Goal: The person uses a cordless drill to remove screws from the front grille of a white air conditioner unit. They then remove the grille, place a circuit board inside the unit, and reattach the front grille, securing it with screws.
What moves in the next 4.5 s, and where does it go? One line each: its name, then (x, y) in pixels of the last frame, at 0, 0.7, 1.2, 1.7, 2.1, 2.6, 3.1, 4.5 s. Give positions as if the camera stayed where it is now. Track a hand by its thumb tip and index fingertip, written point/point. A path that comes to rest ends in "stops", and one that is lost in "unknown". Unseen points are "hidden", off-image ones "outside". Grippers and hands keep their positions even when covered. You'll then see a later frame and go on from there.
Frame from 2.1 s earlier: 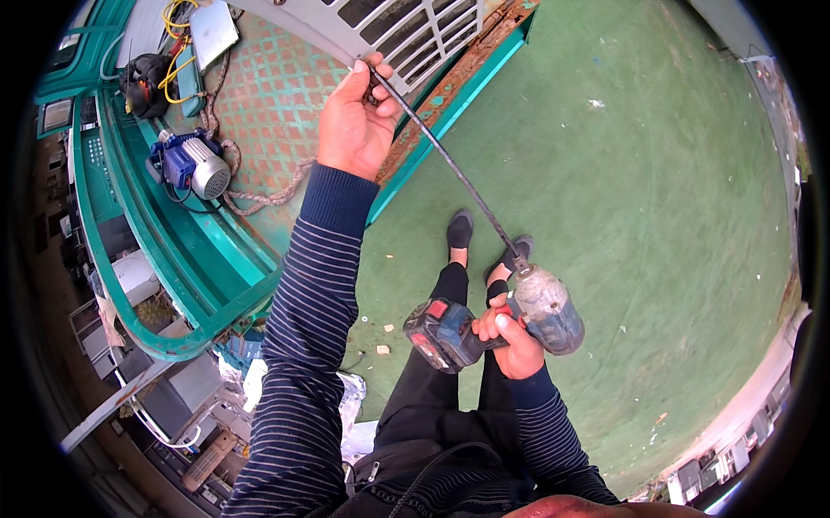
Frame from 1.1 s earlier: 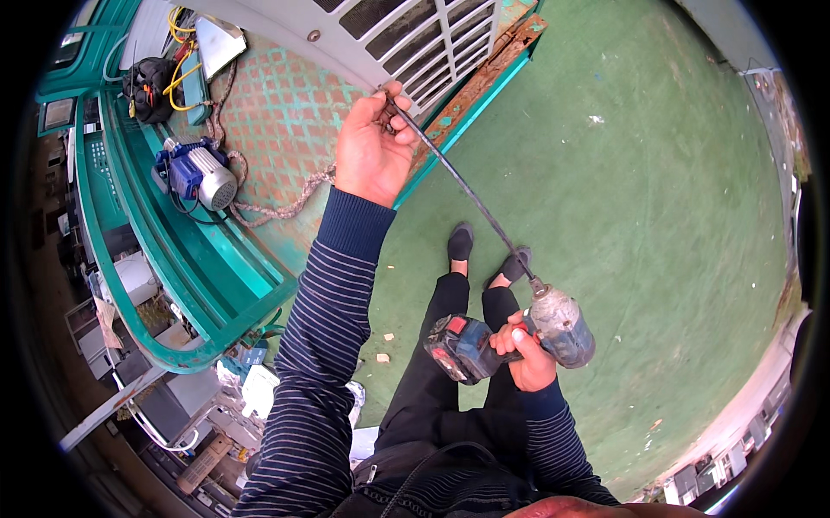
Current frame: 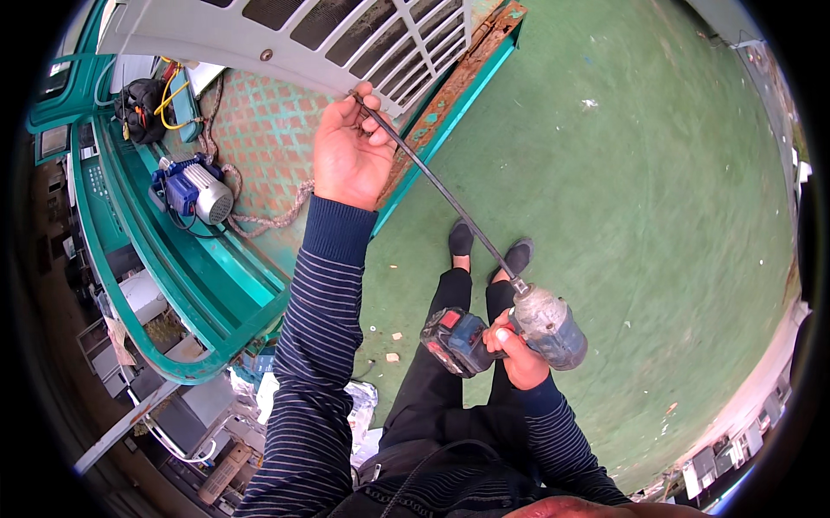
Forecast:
cordless drill with long bit: (525, 329) (526, 325) (531, 307) (636, 336) (713, 353) (752, 222) outside outside
handful of small dark screws: (362, 127) (359, 127) (368, 209) hidden hidden hidden hidden hidden
left hand: (350, 99)/(368, 87) (346, 101)/(366, 86) (363, 185)/(382, 178) (375, 315)/(387, 293) (387, 284)/(406, 250) (289, 169)/(304, 143) (93, 117)/(99, 76) (102, 59)/(119, 42)
right hand: (503, 332)/(500, 320) (504, 327)/(501, 318) (506, 311)/(505, 293) (610, 351)/(620, 335) (722, 393)/(703, 331) unknown

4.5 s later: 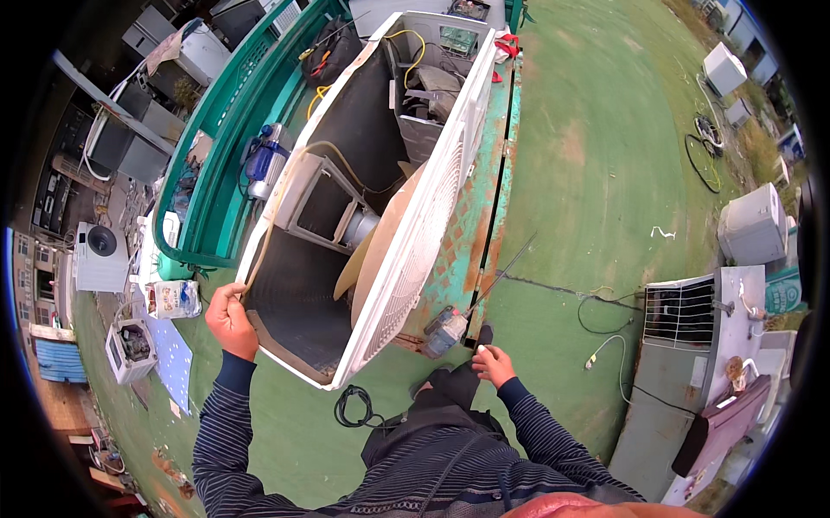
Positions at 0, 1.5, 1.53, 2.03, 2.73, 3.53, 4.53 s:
gray felt insulation wrap: (438, 91) (442, 98) (439, 100) (456, 91) (454, 94) (450, 98) (409, 6)
left hand: (231, 299)/(241, 286) (332, 277)/(332, 259) (334, 279)/(333, 261) (343, 289)/(337, 274) (340, 298)/(338, 289) (337, 289)/(335, 280) (344, 283)/(339, 265)
right hand: (481, 348)/(483, 348) (446, 87)/(428, 88) (452, 84)/(434, 84) (483, 64)/(472, 58) (482, 67)/(471, 64) (476, 67)/(462, 66) outside

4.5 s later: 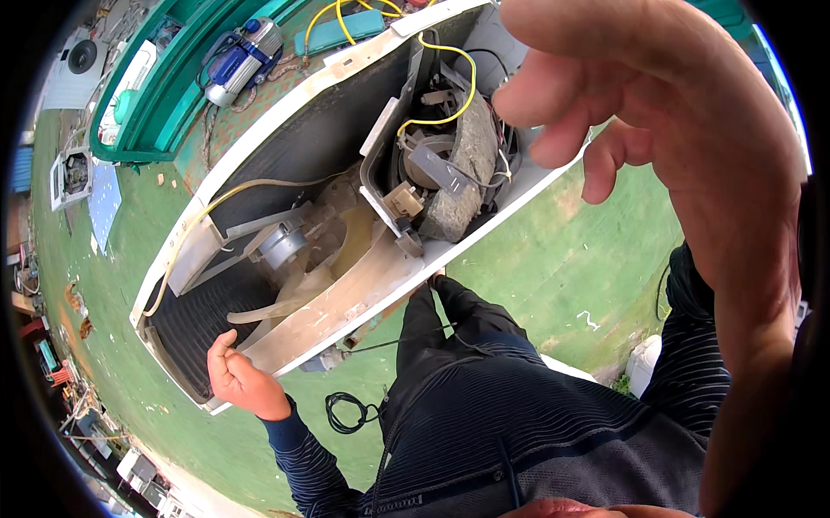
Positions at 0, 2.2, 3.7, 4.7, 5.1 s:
green circuit board in black frame: (569, 32) (569, 32) (569, 32) (558, 31) (549, 30)
left hand: (232, 354)/(232, 332) (286, 20)/(274, 9) (452, 378)/(463, 363) (558, 246)/(559, 236) (573, 248)/(569, 237)
right hand: (653, 65)/(514, 16) (540, 391)/(544, 375) (554, 346)/(560, 331) (551, 61)/(547, 66) (542, 56)/(539, 60)

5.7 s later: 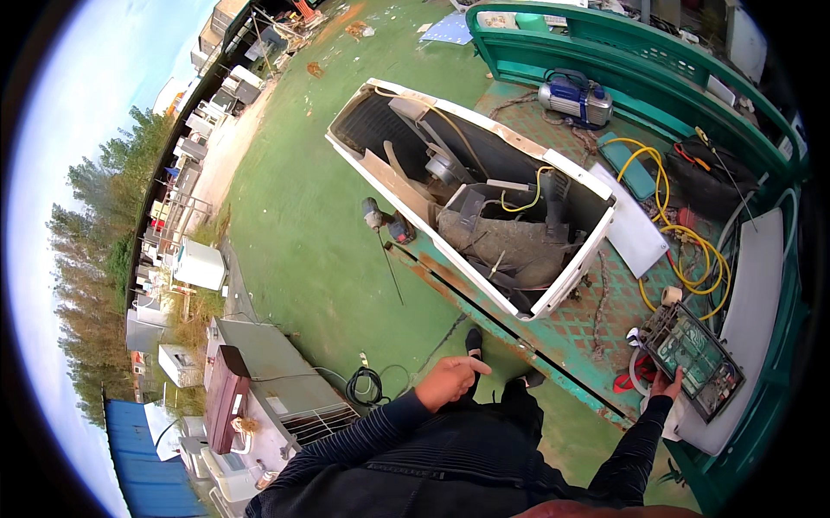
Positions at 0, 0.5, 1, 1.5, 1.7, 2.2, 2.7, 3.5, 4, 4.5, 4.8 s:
green circuit board in black frame: (690, 359) (689, 353) (774, 378) (589, 198) (470, 171) (448, 180) (481, 186) (485, 196) (493, 202) (492, 197) (490, 194)
left hand: (469, 373)/(487, 372) (458, 367)/(477, 366) (427, 295)/(443, 299) (376, 211)/(394, 210) (345, 179)/(367, 178) (376, 137)/(386, 156) (416, 130)/(414, 149) (411, 141)/(406, 159) (406, 138)/(411, 155) stops

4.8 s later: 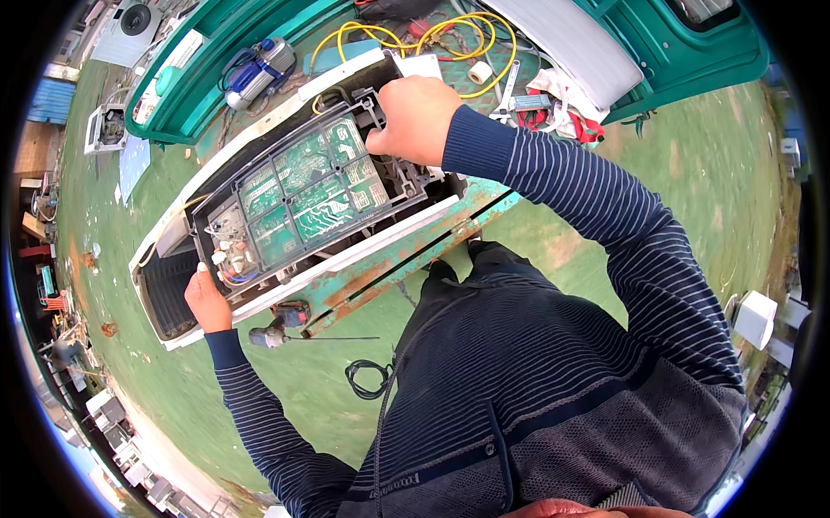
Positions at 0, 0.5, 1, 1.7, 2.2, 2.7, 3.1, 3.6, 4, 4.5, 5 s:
cordless drill with long bit: (278, 328) (278, 328) (278, 328) (278, 328) (278, 328) (278, 328) (278, 328) (278, 328) (277, 325) (303, 336) (493, 281)
green circuit board in black frame: (305, 188) (312, 189) (292, 209) (279, 217) (301, 195) stops
left hand: (201, 262)/(219, 263) (208, 262)/(224, 264) (193, 274)/(207, 281) (187, 282)/(201, 291) (228, 347)/(245, 339) (359, 396)/(357, 389) (338, 397)/(334, 390) (307, 368)/(315, 360) (274, 325)/(292, 325) (298, 348)/(307, 349) (478, 338)/(477, 351)
right hand: (378, 135)/(406, 120) (391, 111)/(411, 98) (433, 172)/(436, 181) (425, 175)/(429, 185) (434, 170)/(443, 178) (474, 205)/(478, 214) (433, 270)/(440, 271) (423, 290)/(431, 284) (507, 271)/(511, 272) (523, 277)/(527, 276) (516, 271)/(489, 245)

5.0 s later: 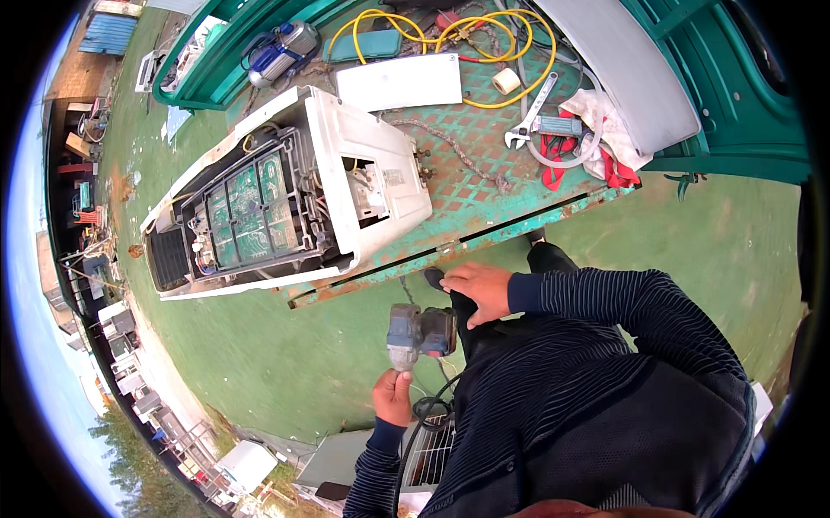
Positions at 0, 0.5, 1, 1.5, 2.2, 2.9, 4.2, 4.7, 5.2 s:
cordless drill with long bit: (416, 334) (621, 246) (662, 237) (684, 230) (675, 229) (651, 203) (650, 150) (661, 145) (663, 175)
handful of small dark screws: hidden hidden (466, 323) (461, 273) (439, 230) hidden hidden hidden (503, 278)
left hand: (407, 372)/(406, 382) (587, 293)/(565, 286) (441, 307)/(452, 290) (431, 253)/(435, 242) (417, 211)/(422, 205) (386, 191)/(388, 178) (421, 206)/(426, 195) (459, 253)/(462, 244) (491, 270)/(493, 251)
right hand: (471, 319)/(449, 285) (603, 277)/(587, 246) (644, 253)/(642, 241) (661, 246)/(659, 227) (655, 242)/(653, 223) (635, 231)/(626, 204) (640, 188)/(623, 155) (649, 177)/(639, 129) (643, 200)/(637, 171)

